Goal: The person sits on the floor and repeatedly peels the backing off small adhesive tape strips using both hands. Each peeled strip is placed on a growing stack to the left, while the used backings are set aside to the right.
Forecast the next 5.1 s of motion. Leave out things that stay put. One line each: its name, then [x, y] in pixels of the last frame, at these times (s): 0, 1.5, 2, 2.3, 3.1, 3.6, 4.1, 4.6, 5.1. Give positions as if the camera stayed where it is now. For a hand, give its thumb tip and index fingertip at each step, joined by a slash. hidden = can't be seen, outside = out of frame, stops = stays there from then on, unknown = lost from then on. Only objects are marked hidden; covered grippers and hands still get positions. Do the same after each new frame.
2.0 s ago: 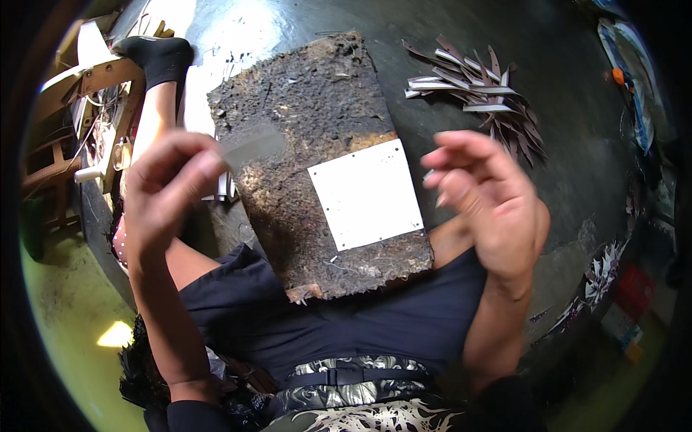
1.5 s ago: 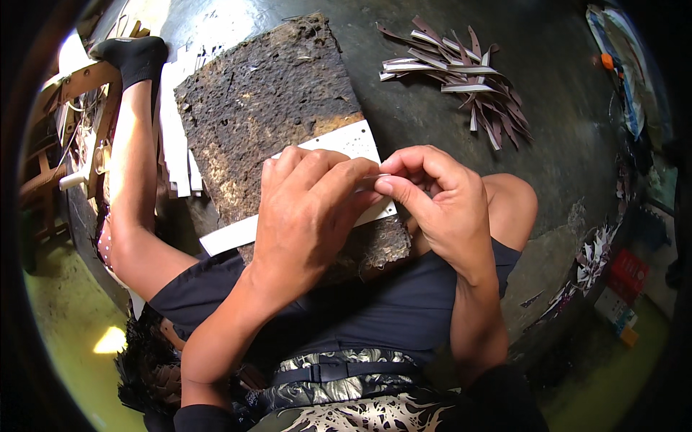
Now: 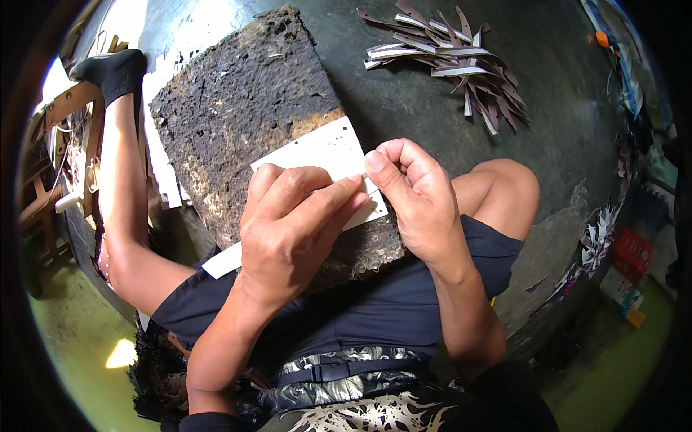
white and mauve strip: [232, 257] [373, 188] [376, 182] [381, 172] [414, 153] [413, 152] [407, 221] [333, 191] [217, 237]
left hand: [351, 200]/[354, 180] [352, 206]/[359, 184] [353, 207]/[360, 186] [355, 207]/[358, 188] [355, 207]/[358, 186] [357, 205]/[362, 185] [357, 210]/[382, 128] [319, 204]/[319, 171] [348, 198]/[354, 172]
right hand: [368, 152]/[363, 167] [384, 131]/[386, 146] [388, 126]/[397, 139] [400, 117]/[410, 125] [385, 156]/[422, 111] [385, 154]/[416, 118] [375, 225]/[375, 142] [365, 181]/[368, 171] [374, 161]/[365, 159]

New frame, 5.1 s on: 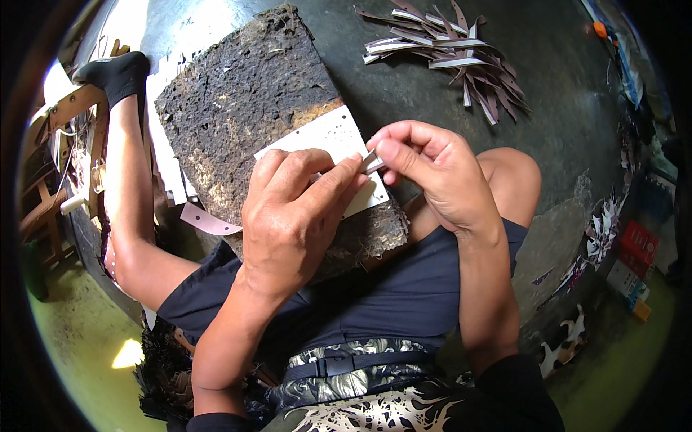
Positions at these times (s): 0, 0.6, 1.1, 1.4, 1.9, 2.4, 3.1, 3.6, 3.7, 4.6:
white and mauve strip: [222, 227] [222, 224] [224, 227] [223, 226] [369, 169] [369, 173] [372, 172] [374, 168] [376, 165] [406, 143]
right hand: [374, 149]/[365, 148] [370, 147]/[364, 152] [367, 140]/[362, 150] [374, 135]/[369, 145] [378, 132]/[375, 140] [376, 129]/[377, 140] [371, 128]/[377, 136] [378, 125]/[390, 131] [381, 122]/[394, 130] [386, 143]/[423, 96]

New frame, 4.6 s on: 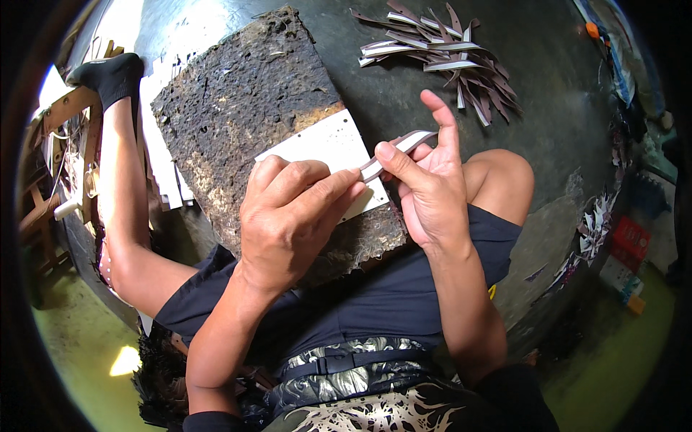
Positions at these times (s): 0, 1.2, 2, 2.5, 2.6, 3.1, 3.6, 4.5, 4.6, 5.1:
white and mauve strip: [404, 146] [410, 146] [438, 135] [384, 266] [353, 253] [346, 236] [467, 7] hidden hidden hidden
white and mauve strip: hidden hidden hidden hidden hidden hidden hidden [165, 114] [155, 108] [263, 86]
left hand: [349, 191]/[351, 174] [344, 203]/[331, 156] [355, 171]/[360, 156] [331, 192]/[360, 173] [280, 176]/[321, 149] [256, 153]/[294, 131] [156, 105]/[157, 100] [160, 112]/[159, 105] [147, 113]/[148, 105] [240, 91]/[247, 67]
right hand: [384, 146]/[420, 99] [399, 138]/[425, 102] [423, 123]/[450, 109] [377, 300]/[368, 304] [377, 307]/[366, 315] [392, 310]/[380, 311] [536, 48]/[536, 32] [403, 118]/[403, 97] [409, 118]/[407, 97] [370, 80]/[371, 59]

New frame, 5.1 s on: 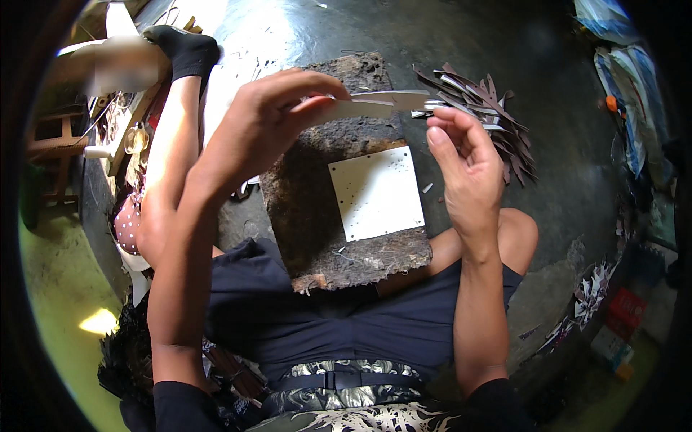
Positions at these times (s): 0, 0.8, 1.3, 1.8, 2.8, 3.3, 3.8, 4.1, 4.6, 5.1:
white and mauve strip: [351, 109] [373, 212] [288, 225] [289, 224] [285, 235] [409, 203] [411, 205] [409, 209] stops
white and mauve strip: [373, 97] [335, 109] stops
left hand: [333, 106]/[342, 90] [371, 209]/[371, 181] [394, 206]/[409, 187] [390, 217]/[408, 195] [392, 215]/[406, 191] [387, 218]/[400, 196] [387, 221]/[402, 199] stops
right hand: [430, 128]/[432, 112] [413, 195]/[416, 191] [416, 193]/[412, 185] [416, 185]/[410, 190] [411, 180]/[407, 189] [418, 180]/[409, 188] [417, 177]/[410, 186] [418, 176]/[413, 185] [419, 172]/[417, 184] [425, 167]/[428, 178]

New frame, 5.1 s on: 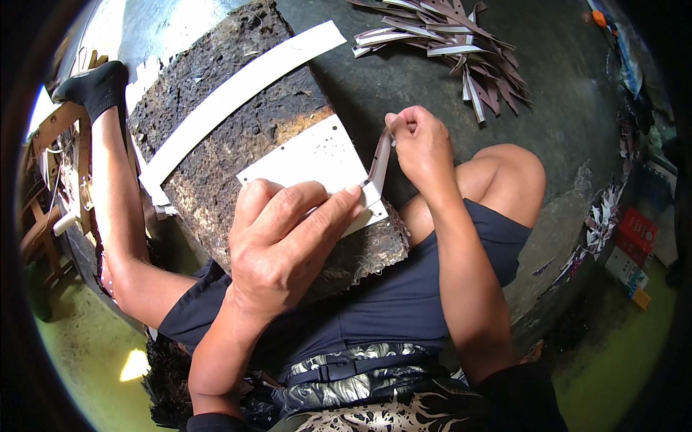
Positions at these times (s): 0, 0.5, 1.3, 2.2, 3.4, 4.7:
white and mauve strip: [374, 184] [386, 169] [410, 148] [455, 127] [229, 262] [361, 189]
left hand: [343, 217]/[351, 190] [346, 212]/[352, 193] [343, 212]/[350, 193] [371, 214]/[386, 176] [357, 209]/[360, 179] [343, 213]/[343, 189]
right hand: [388, 114]/[396, 124] [411, 94]/[415, 106] [381, 151]/[414, 106] [420, 139]/[446, 100] [371, 166]/[366, 169] [367, 153]/[362, 165]

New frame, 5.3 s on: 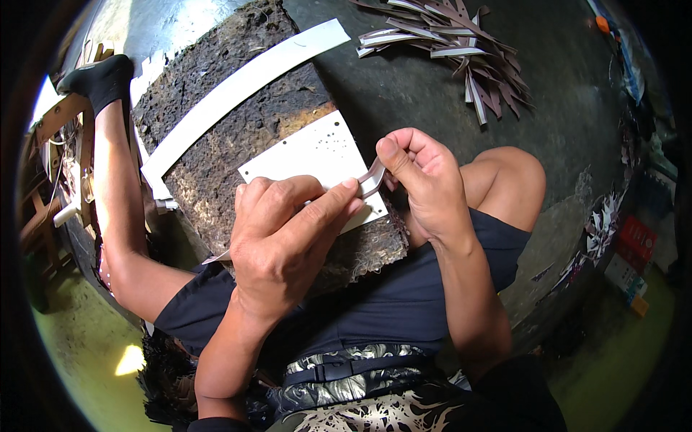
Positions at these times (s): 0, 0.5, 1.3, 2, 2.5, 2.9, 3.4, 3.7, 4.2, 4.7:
white and mauve strip: [368, 185] [369, 185] [374, 174] [395, 162] [405, 149] [436, 134] hidden hidden hidden hidden
white and mauve strip: [234, 91] [234, 91] [234, 91] [234, 91] [234, 91] [234, 91] [279, 61] [290, 124] [231, 264] [231, 265]
left hand: [347, 212]/[351, 185] [345, 213]/[353, 185] [348, 213]/[354, 187] [347, 212]/[348, 187] [349, 209]/[353, 182] [353, 177]/[359, 147] [300, 59]/[292, 16] [289, 151]/[264, 85] [346, 199]/[348, 163] [347, 196]/[349, 172]
right hand: [378, 139]/[372, 149] [377, 131]/[378, 141] [385, 119]/[397, 127] [411, 140]/[430, 96] [387, 148]/[417, 108] [420, 125]/[452, 101] [345, 23]/[360, 18] [357, 90]/[353, 74] [363, 176]/[359, 162] [367, 154]/[363, 161]

